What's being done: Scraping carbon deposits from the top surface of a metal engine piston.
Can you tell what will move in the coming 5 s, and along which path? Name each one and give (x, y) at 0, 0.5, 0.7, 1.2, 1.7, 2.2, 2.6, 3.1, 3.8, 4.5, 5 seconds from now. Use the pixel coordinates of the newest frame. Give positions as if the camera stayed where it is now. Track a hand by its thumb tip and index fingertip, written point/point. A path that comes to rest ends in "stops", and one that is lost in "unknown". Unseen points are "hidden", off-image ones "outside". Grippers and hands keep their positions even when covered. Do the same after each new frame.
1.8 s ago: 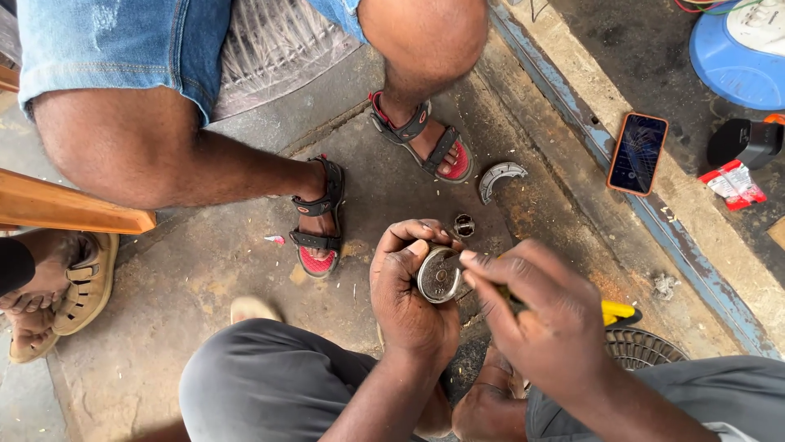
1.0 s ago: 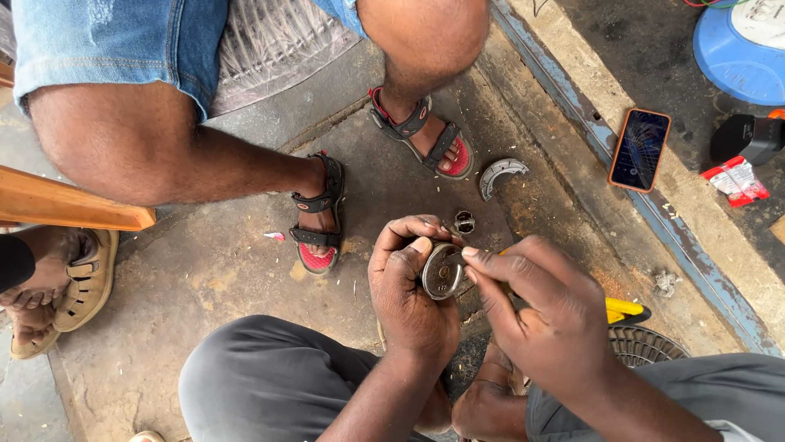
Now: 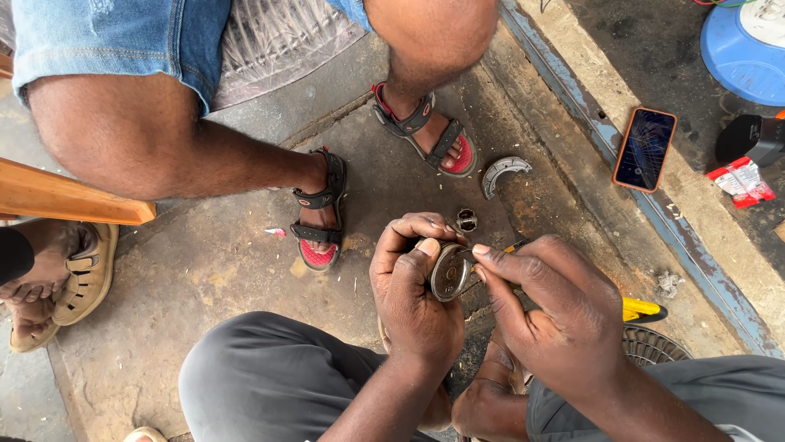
yellow utility knife: (564, 295) (565, 291) (574, 287) (596, 281) (549, 278) (540, 292) (536, 297) (534, 295) (526, 302) (529, 301) (539, 300)
left hand: (426, 249)/(434, 233) (426, 248)/(434, 235) (426, 249)/(433, 224) (426, 247)/(435, 218) (429, 245)/(438, 216) (430, 246)/(439, 221) (430, 245)/(439, 221) (423, 237)/(429, 217) stops
right hand: (483, 276)/(483, 248) (481, 279)/(481, 257) (484, 280)/(483, 266) (489, 300)/(475, 271) (490, 286)/(481, 264) (492, 275)/(494, 258) (489, 283)/(490, 264) (484, 276)/(483, 257) (475, 283)/(480, 269) (473, 289)/(471, 267) (471, 293)/(472, 275)

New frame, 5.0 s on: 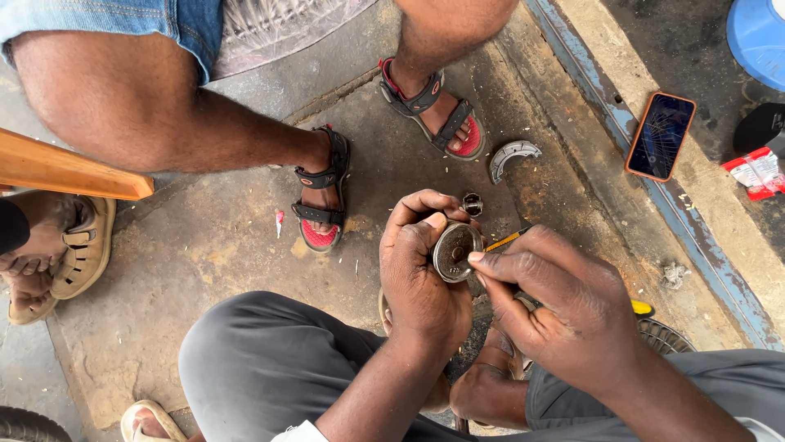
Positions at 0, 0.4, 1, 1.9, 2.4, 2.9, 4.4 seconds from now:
yellow utility knife: (554, 290) (554, 290) (554, 284) (553, 286) (560, 289) (568, 276) (553, 288)
left hand: (432, 225)/(444, 203) (432, 225)/(443, 203) (433, 225)/(443, 204) (436, 225)/(446, 204) (451, 221)/(469, 202) (445, 214)/(454, 194) (433, 226)/(433, 197)
right hand: (482, 281)/(484, 262) (485, 279)/(488, 262) (490, 258)/(500, 247) (478, 280)/(479, 257) (478, 289)/(465, 264) (501, 252)/(502, 232) (481, 281)/(483, 263)

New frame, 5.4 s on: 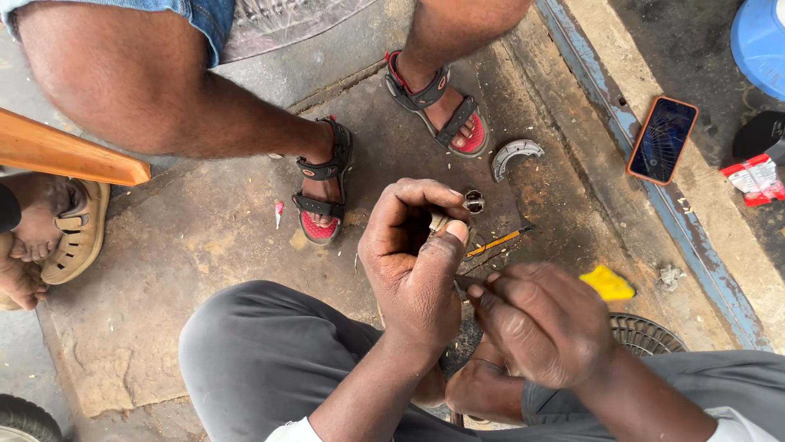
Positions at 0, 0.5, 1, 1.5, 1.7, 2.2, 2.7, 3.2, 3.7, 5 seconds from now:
metal engine piston: (442, 228) (442, 229) (446, 238) (435, 241) (453, 239) (486, 226) (478, 219) (498, 225) (503, 227) (486, 217)
yellow utility knife: (552, 284) (563, 280) (552, 268) (535, 263) (543, 280) (573, 286) (564, 282) (576, 281) (579, 275) (576, 267)
left hand: (454, 229)/(452, 204) (447, 227)/(448, 205) (439, 223)/(443, 196) (418, 208)/(431, 198) (431, 208)/(446, 201) (455, 189)/(498, 189) (429, 187)/(492, 193) (483, 202)/(504, 192) (465, 193)/(507, 185) (489, 214)/(498, 181)
right hand: (472, 307)/(480, 289) (468, 300)/(478, 288) (472, 299)/(474, 279) (491, 278)/(471, 254) (488, 262)/(498, 249) (523, 232)/(523, 212) (518, 248)/(523, 230) (536, 239)/(546, 231) (544, 233)/(549, 234) (543, 232)/(526, 215)

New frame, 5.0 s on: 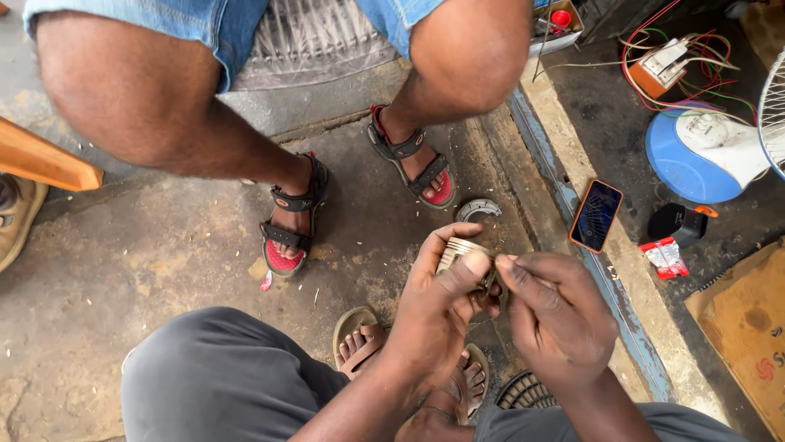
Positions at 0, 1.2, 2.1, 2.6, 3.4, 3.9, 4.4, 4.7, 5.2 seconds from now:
metal engine piston: (466, 259) (457, 256) (463, 260) (470, 264) (488, 258) (477, 253) (477, 249) (484, 252) (495, 258)
yellow utility knife: (540, 307) (520, 290) (531, 310) (556, 313) (560, 322) (557, 322) (570, 324) (566, 325) (573, 326)
left hand: (472, 256)/(476, 230) (418, 230)/(452, 208) (432, 236)/(464, 225) (448, 246)/(471, 224) (508, 295)/(490, 222) (507, 287)/(469, 214) (484, 270)/(485, 220) (481, 264)/(470, 222) (484, 272)/(480, 232)
right hand: (512, 276)/(503, 260) (489, 292)/(484, 274) (520, 283)/(538, 250) (524, 283)/(532, 261) (523, 287)/(534, 267) (525, 282)/(536, 261) (540, 280)/(547, 267) (534, 288)/(542, 270) (525, 285)/(532, 275)

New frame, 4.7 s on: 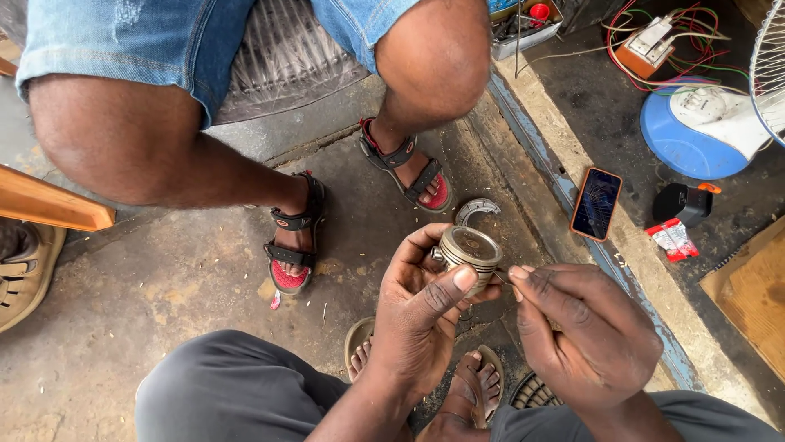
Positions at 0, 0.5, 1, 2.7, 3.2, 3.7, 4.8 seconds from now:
metal engine piston: (469, 255) (480, 261) (470, 259) (447, 275) (440, 262) (444, 268) (431, 270)
yellow utility knife: (554, 322) (561, 322) (556, 317) hidden (539, 327) (530, 332) (518, 283)
left hand: (464, 269)/(455, 227) (468, 276)/(465, 235) (459, 270)/(463, 234) (437, 283)/(445, 242) (401, 250)/(451, 229) (419, 266)/(452, 228) (394, 242)/(425, 232)
right hand: (522, 287)/(525, 269) (512, 285)/(515, 275) (517, 279)/(518, 271) (521, 285)/(516, 270) (507, 284)/(512, 271) (495, 291)/(495, 281) (478, 266)/(479, 245)

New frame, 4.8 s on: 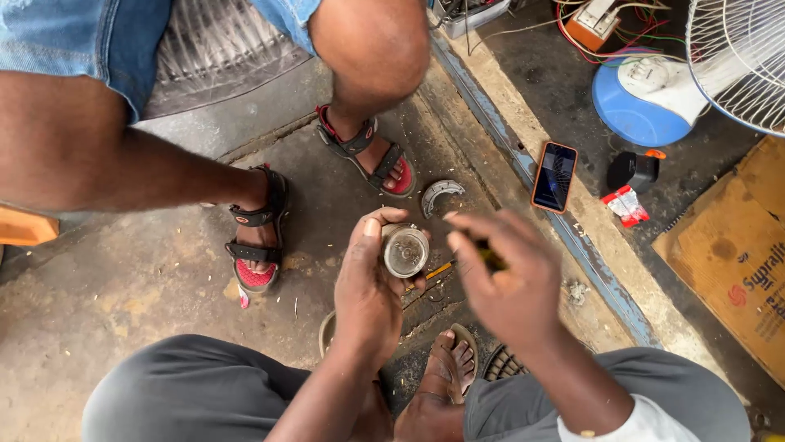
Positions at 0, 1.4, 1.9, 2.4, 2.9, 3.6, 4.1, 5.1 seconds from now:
yellow utility knife: (491, 255) (476, 292) (486, 290) (465, 292) (466, 297) (462, 297) (463, 296) (501, 287)
left hand: (366, 227)/(397, 214) (379, 239)/(403, 226) stops
right hand: (451, 243)/(450, 221) (427, 266)/(426, 254) (427, 268)/(427, 256) (428, 269)/(431, 254) (431, 271)/(431, 257) (430, 271)/(433, 260) (429, 272)/(432, 259) (441, 262)/(445, 252)

